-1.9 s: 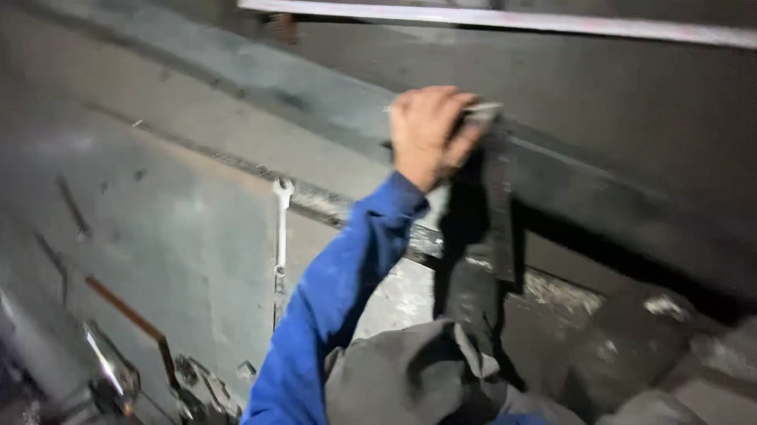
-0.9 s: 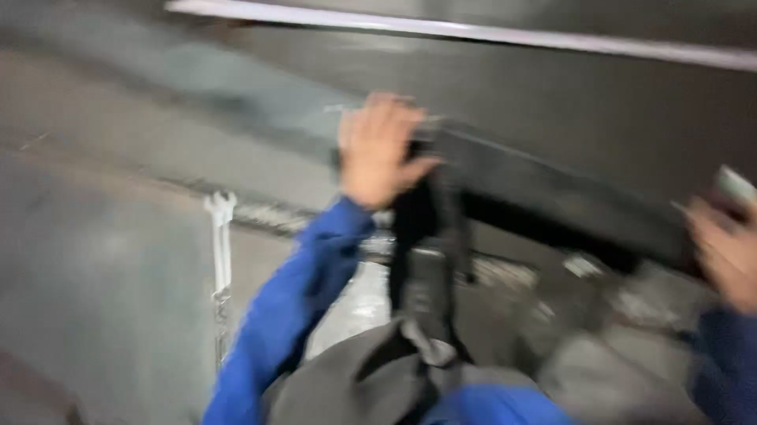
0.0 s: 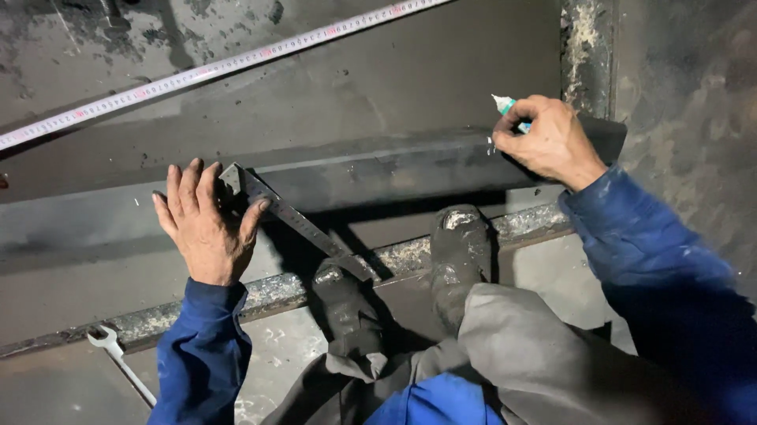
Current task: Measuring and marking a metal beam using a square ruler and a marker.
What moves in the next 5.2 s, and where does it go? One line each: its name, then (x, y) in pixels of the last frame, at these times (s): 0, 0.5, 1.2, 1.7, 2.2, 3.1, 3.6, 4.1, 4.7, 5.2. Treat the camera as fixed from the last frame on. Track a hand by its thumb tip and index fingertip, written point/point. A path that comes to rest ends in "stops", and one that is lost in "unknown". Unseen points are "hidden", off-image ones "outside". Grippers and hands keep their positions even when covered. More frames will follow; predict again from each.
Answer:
steel square ruler: (284, 213) (285, 215) (290, 233) (281, 258) (267, 261) outside (106, 335) (30, 299) stops
green and white marker pen: (512, 112) (517, 120) hidden hidden hidden (402, 111) (425, 124) (278, 132) (29, 145) (11, 187)
long dark metal beam: (319, 181) (319, 181) (319, 181) (319, 181) (319, 181) (319, 181) (319, 181) (319, 181) outside outside
left hand: (266, 202)/(216, 166) (267, 202)/(215, 166) (258, 228)/(197, 179) (224, 255)/(205, 227) (204, 250)/(197, 211) outside (2, 360)/outside outside outside outside
right hand: (498, 139)/(504, 132) (499, 153)/(504, 134) (493, 123)/(498, 117) (421, 153)/(424, 138) (425, 144)/(436, 121) (390, 161)/(402, 123) (414, 165)/(429, 139) unknown

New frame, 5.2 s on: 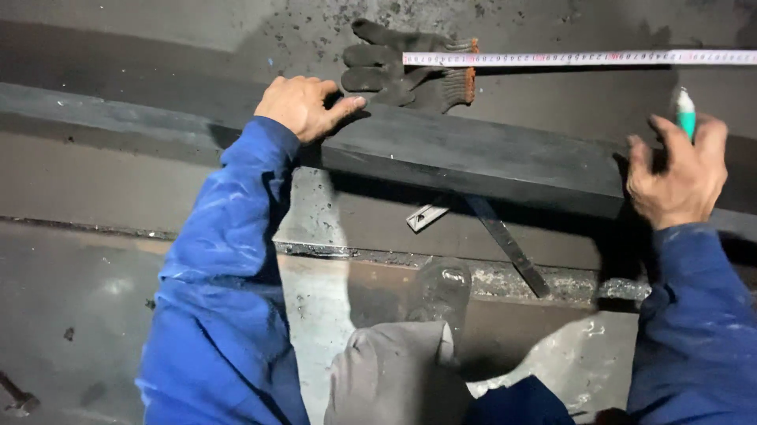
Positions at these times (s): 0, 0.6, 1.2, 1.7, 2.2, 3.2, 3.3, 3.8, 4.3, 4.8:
steel square ruler: (491, 224) (476, 215) (509, 255) hidden hidden (584, 146) (546, 150) (441, 199) (438, 175) (445, 171)
green and white marker pen: (686, 118) (513, 240) (565, 301) hidden hidden (589, 206) (557, 215) (447, 243) (460, 236) (466, 227)
long dark metal beam: (408, 148) (396, 148) (412, 152) (390, 191) (381, 191) (444, 194) stops
left hand: (361, 105)/(337, 98) (363, 97)/(329, 107) (364, 107)/(332, 105) (354, 180)/(321, 141) (350, 182)/(324, 149) (331, 161)/(327, 140) (329, 160)/(327, 137) (405, 125)/(420, 84) (420, 140)/(430, 124) (425, 154)/(426, 137)
right hand: (636, 161)/(654, 141) (494, 257)/(499, 238) (539, 334)/(554, 307) unknown

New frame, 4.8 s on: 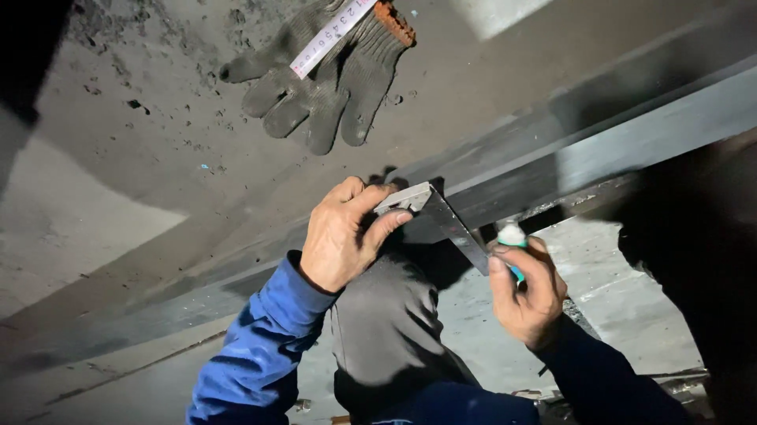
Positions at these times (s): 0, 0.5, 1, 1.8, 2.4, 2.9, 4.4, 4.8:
steel square ruler: (444, 215) (438, 209) (439, 208) (451, 220) (452, 235) (420, 198) (407, 231) (402, 233)
green and white marker pen: (512, 250) (482, 243) (484, 242) (501, 267) (541, 303) hidden (509, 80) (483, 219)
long dark metal beam: (461, 195) (461, 195) (461, 195) (461, 195) (461, 195) (386, 192) (374, 208) (374, 208)
left hand: (406, 219)/(394, 192) (408, 217)/(395, 192) (406, 214)/(394, 194) (411, 218)/(388, 201) (409, 224)/(388, 208) (333, 188)/(324, 184) (341, 220)/(330, 204) (333, 215)/(322, 200)
right hand: (492, 258)/(507, 248) (471, 246)/(488, 232) (472, 244)/(487, 230) (489, 265)/(503, 255) (531, 302)/(549, 294) unknown

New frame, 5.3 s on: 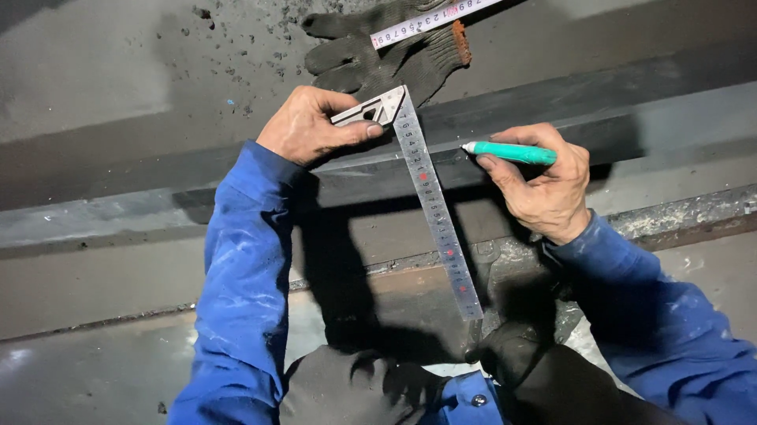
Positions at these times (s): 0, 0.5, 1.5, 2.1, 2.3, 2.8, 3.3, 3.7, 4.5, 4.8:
steel square ruler: (423, 177) (439, 172) (449, 163) (451, 160) (450, 155) (452, 150) (457, 134) (453, 137) (454, 141) (428, 151)
green and white marker pen: (511, 152) (530, 135) (521, 139) (512, 142) (514, 142) (517, 154) (513, 146) (507, 146) (509, 148) (541, 141)
left hand: (377, 131)/(363, 130) (409, 140)/(402, 107) (420, 131)/(407, 97) (421, 128)/(410, 94) (421, 127)/(410, 92) (421, 128)/(412, 90) (425, 117)/(415, 77) (422, 119)/(411, 81) (423, 118)/(409, 83) (376, 128)/(370, 96)
right hand: (483, 156)/(500, 141) (503, 141)/(519, 127) (493, 140)/(510, 128) (484, 145)/(501, 130) (486, 145)/(504, 131) (490, 152)/(509, 136) (487, 149)/(512, 122) (482, 151)/(504, 124) (484, 144)/(499, 131) (516, 136)/(528, 127)

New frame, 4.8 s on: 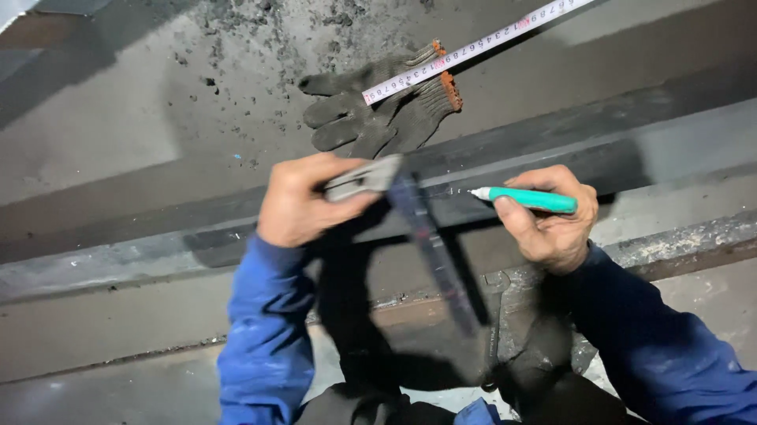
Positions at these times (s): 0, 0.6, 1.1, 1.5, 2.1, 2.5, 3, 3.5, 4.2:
steel square ruler: (416, 215) (345, 222) (348, 224) (351, 226) (354, 239) (357, 243) (353, 241) (347, 233) (347, 207)
green and white marker pen: (526, 199) (554, 136) (564, 135) (570, 126) (566, 121) (551, 155) (492, 206) (570, 137) (548, 114)
long dark metal beam: (384, 213) (376, 196) (381, 194) (380, 197) (379, 208) (383, 209) (382, 212) (380, 205) (380, 174)
left hand: (365, 196)/(358, 166) (316, 223)/(278, 201) (317, 219)/(282, 193) (317, 206)/(278, 181) (312, 200)/(276, 183) (309, 204)/(277, 190) (313, 205)/(274, 193) (311, 204)/(273, 184) (312, 182)/(278, 158)
right hand: (502, 195)/(514, 186) (535, 139)/(546, 113) (544, 140)/(566, 111) (547, 133)/(569, 102) (543, 126)/(559, 89) (527, 156)/(542, 132) (470, 205)/(477, 192) (541, 149)/(560, 126) (534, 122)/(551, 95)

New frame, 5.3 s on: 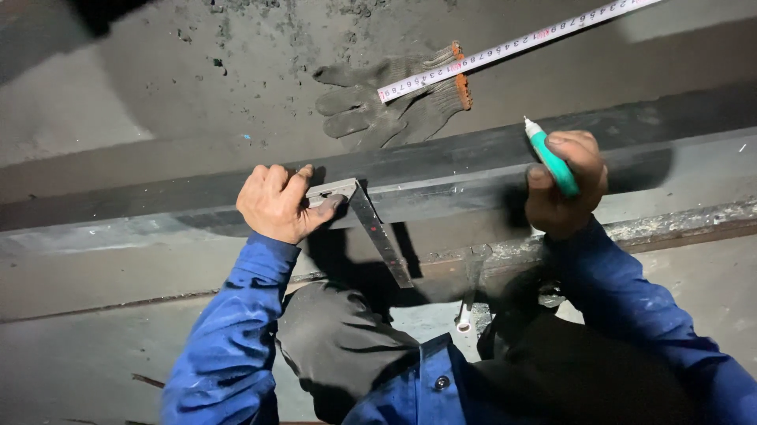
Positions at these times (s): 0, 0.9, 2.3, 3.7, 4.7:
steel square ruler: (370, 221) (371, 234) (177, 309) outside outside
green and white marker pen: (551, 159) (555, 170) (304, 210) (119, 159) (91, 136)
long dark metal beam: (396, 192) (398, 184) (161, 200) stops
left hand: (336, 195)/(309, 173) (335, 203)/(307, 186) (167, 312)/(156, 313) outside outside
right hand: (534, 167)/(556, 143) (533, 167)/(559, 153) (320, 235)/(274, 209) (118, 171)/(123, 146) (103, 149)/(82, 120)

